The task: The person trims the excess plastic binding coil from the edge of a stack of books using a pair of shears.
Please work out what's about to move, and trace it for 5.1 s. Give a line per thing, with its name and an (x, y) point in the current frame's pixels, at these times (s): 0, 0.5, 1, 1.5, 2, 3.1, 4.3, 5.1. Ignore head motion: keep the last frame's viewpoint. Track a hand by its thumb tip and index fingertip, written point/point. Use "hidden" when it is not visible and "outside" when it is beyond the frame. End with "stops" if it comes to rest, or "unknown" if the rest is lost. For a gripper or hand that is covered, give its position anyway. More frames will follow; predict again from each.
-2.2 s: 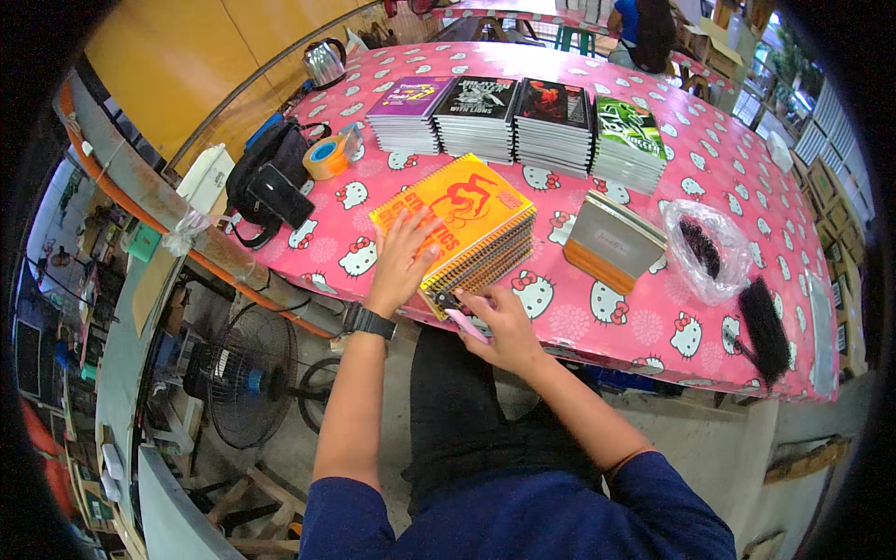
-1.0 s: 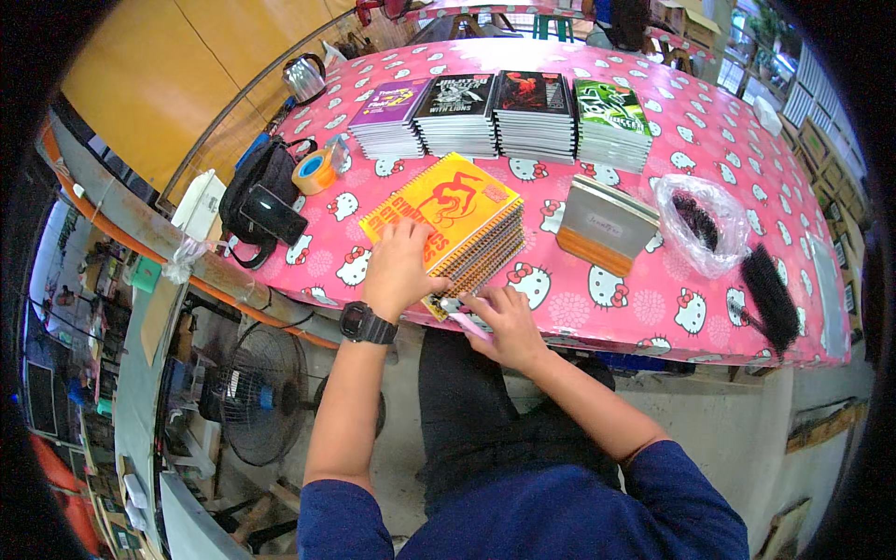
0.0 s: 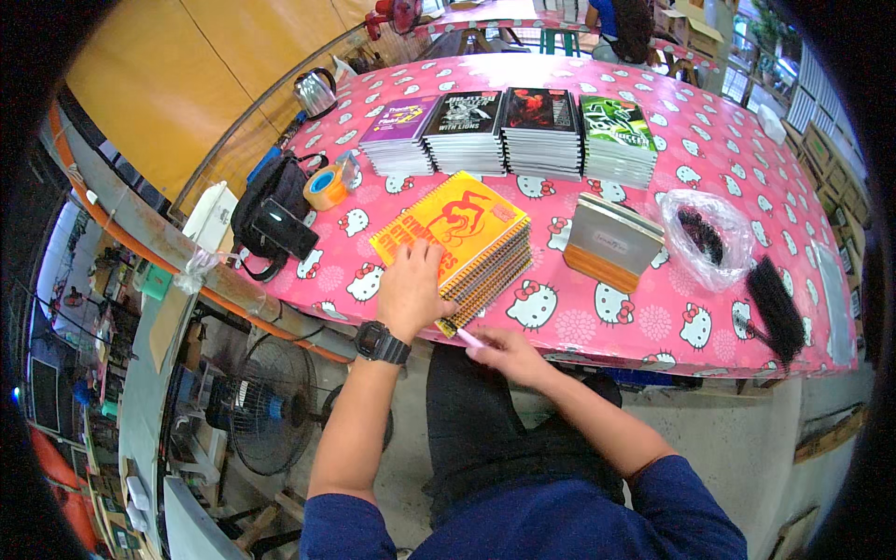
pink-handled shears: (468, 337) (473, 347) (478, 350) (473, 344) (474, 347) (492, 349) (481, 350) (548, 323)
left hand: (450, 307)/(438, 252) (447, 305)/(442, 247) (447, 306)/(445, 235) (450, 310)/(454, 234) (448, 313)/(454, 236) (450, 311)/(454, 236) (449, 310)/(454, 234) (392, 293)/(370, 275)
right hand: (475, 348)/(468, 337) (478, 364)/(476, 330) (475, 348)/(469, 344) (478, 351)/(478, 338) (481, 364)/(481, 333) (482, 345)/(487, 346) (490, 369)/(486, 335) (556, 344)/(559, 310)

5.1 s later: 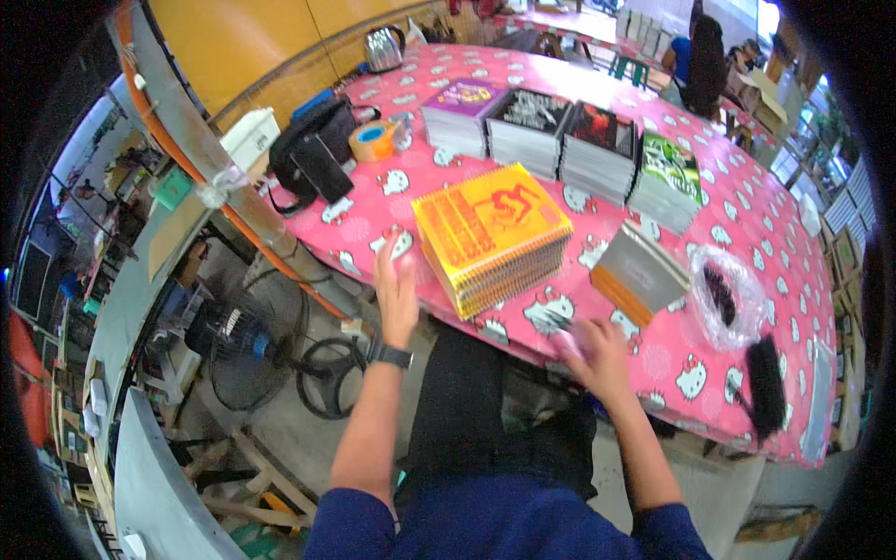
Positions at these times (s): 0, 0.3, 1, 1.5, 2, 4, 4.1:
pink-handled shears: (561, 332) (622, 348) (620, 347) (614, 344) (623, 351) (635, 338) (635, 338)
stack of orange spiral notebooks: (493, 232) (493, 232) (493, 232) (493, 232) (493, 232) (514, 246) (514, 242)
right hand: (564, 355)/(576, 322) (623, 371)/(630, 343) (617, 375)/(623, 348) (612, 376)/(620, 345) (620, 377)/(624, 347) (597, 213)/(573, 212) (600, 214)/(580, 210)

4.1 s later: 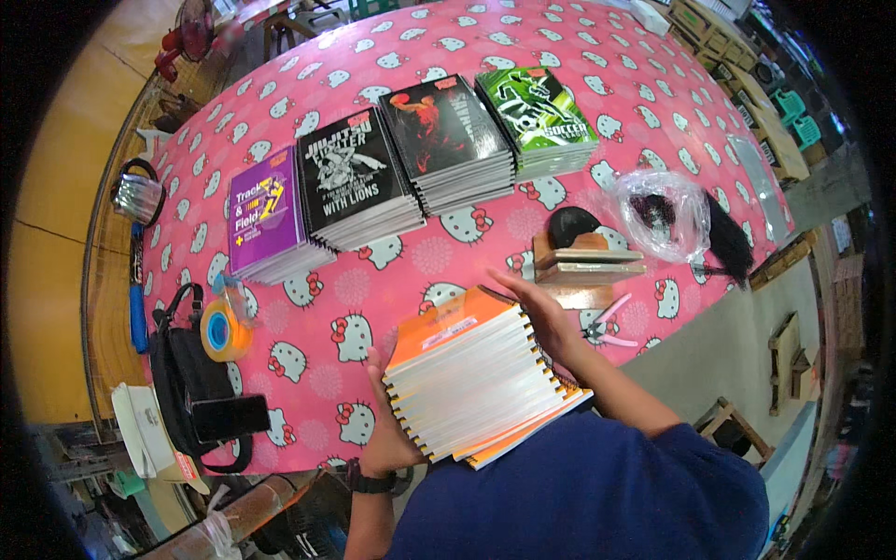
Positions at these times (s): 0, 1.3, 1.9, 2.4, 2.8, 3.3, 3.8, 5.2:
stack of orange spiral notebooks: (473, 377) (443, 339) (655, 107) (589, 119) (590, 116) (602, 111) stops
wooden binding stand with grey boards: (584, 267) (584, 267) (584, 267) (584, 267) (584, 267) (584, 267) (577, 276) (592, 306)
left hand: (429, 407)/(406, 368) (407, 415)/(407, 368) (639, 82)/(634, 87) (571, 113)/(570, 115) (583, 105)/(563, 87) (822, 247)/(813, 243) (692, 314)/(692, 343) (659, 329)/(671, 296)
right hand: (540, 300)/(497, 276) (508, 366)/(472, 271) (686, 102)/(654, 105) (615, 112)/(603, 126) (612, 106)/(595, 106) (634, 103)/(633, 84) (603, 287)/(588, 256) (706, 283)/(728, 233)

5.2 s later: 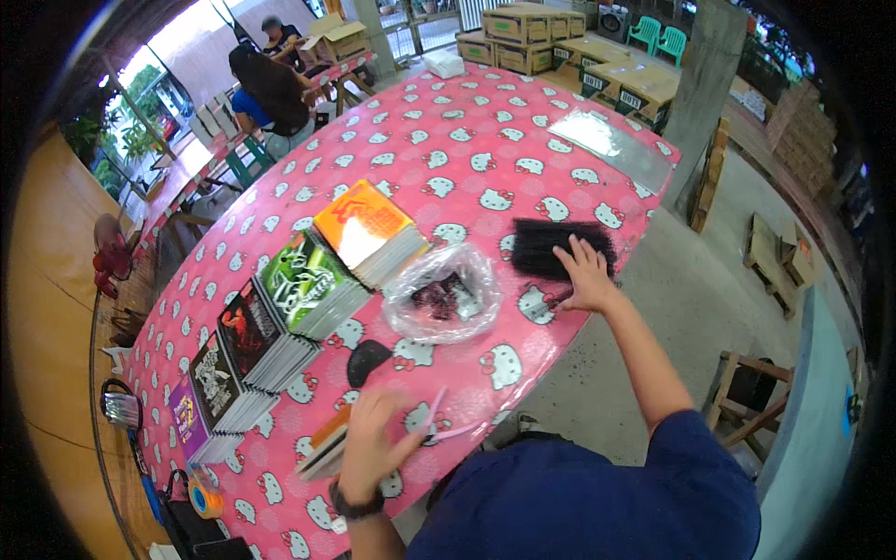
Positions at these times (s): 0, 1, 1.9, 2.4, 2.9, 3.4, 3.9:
bundle of black binding coils: (560, 249) (496, 268) (484, 281) stops
clear plastic bag of coil offcuts: (441, 294) (423, 342) (414, 358) stops
left hand: (423, 432)/(412, 401) (450, 350)/(446, 329) (358, 461)/(332, 440) (302, 386)/(273, 359) (263, 268)/(249, 267) (279, 265)/(279, 274) (271, 223)/(247, 200)
right hand: (563, 311)/(557, 247) (487, 264)/(501, 233) (414, 323)/(424, 322) (405, 389)/(399, 382) (497, 360)/(497, 351) (450, 382)/(448, 375) (494, 370)/(494, 363)

